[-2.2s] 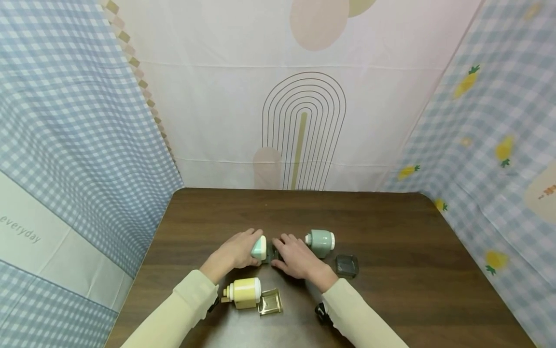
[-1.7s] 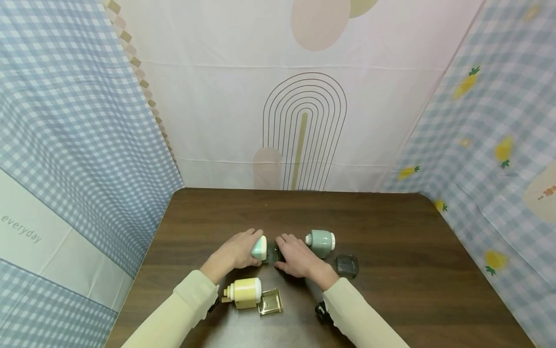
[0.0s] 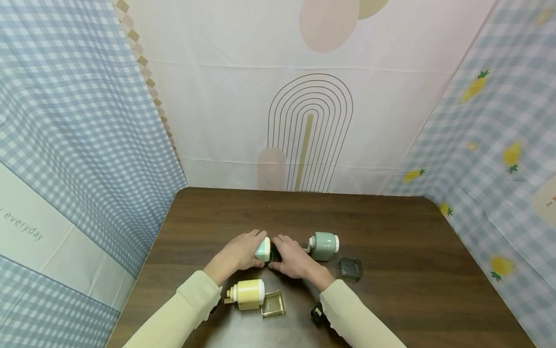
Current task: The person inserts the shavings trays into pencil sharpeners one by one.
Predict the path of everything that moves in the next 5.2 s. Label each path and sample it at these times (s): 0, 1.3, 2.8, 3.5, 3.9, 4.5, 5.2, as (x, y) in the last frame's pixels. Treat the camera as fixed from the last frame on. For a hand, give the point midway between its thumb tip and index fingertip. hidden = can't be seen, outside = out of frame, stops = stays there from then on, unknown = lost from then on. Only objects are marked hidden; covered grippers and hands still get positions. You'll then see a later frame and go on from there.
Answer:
left hand: (268, 252) (267, 250) (269, 234) (265, 289) (259, 297) stops
right hand: (271, 251) (268, 251) (280, 243) (278, 292) (279, 302) (281, 303) (278, 296)

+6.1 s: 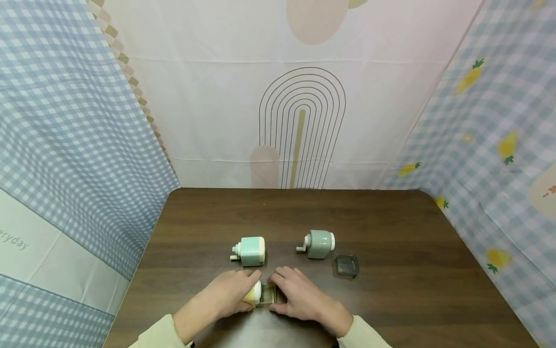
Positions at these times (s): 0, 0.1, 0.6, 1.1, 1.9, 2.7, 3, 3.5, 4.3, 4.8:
right hand: (270, 296) (270, 296) (271, 294) (269, 295) (264, 294) (260, 293) (258, 292) stops

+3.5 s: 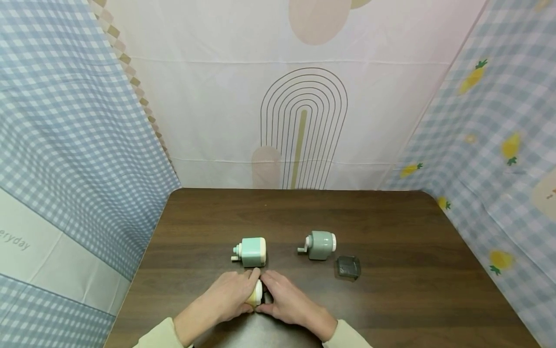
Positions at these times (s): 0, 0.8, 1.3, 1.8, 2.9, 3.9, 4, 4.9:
left hand: (255, 295) (256, 295) (257, 295) (260, 295) (287, 207) (299, 209) (303, 211) (338, 241)
right hand: (257, 292) (257, 290) (256, 291) (258, 292) (312, 215) (328, 214) (331, 215) (351, 260)

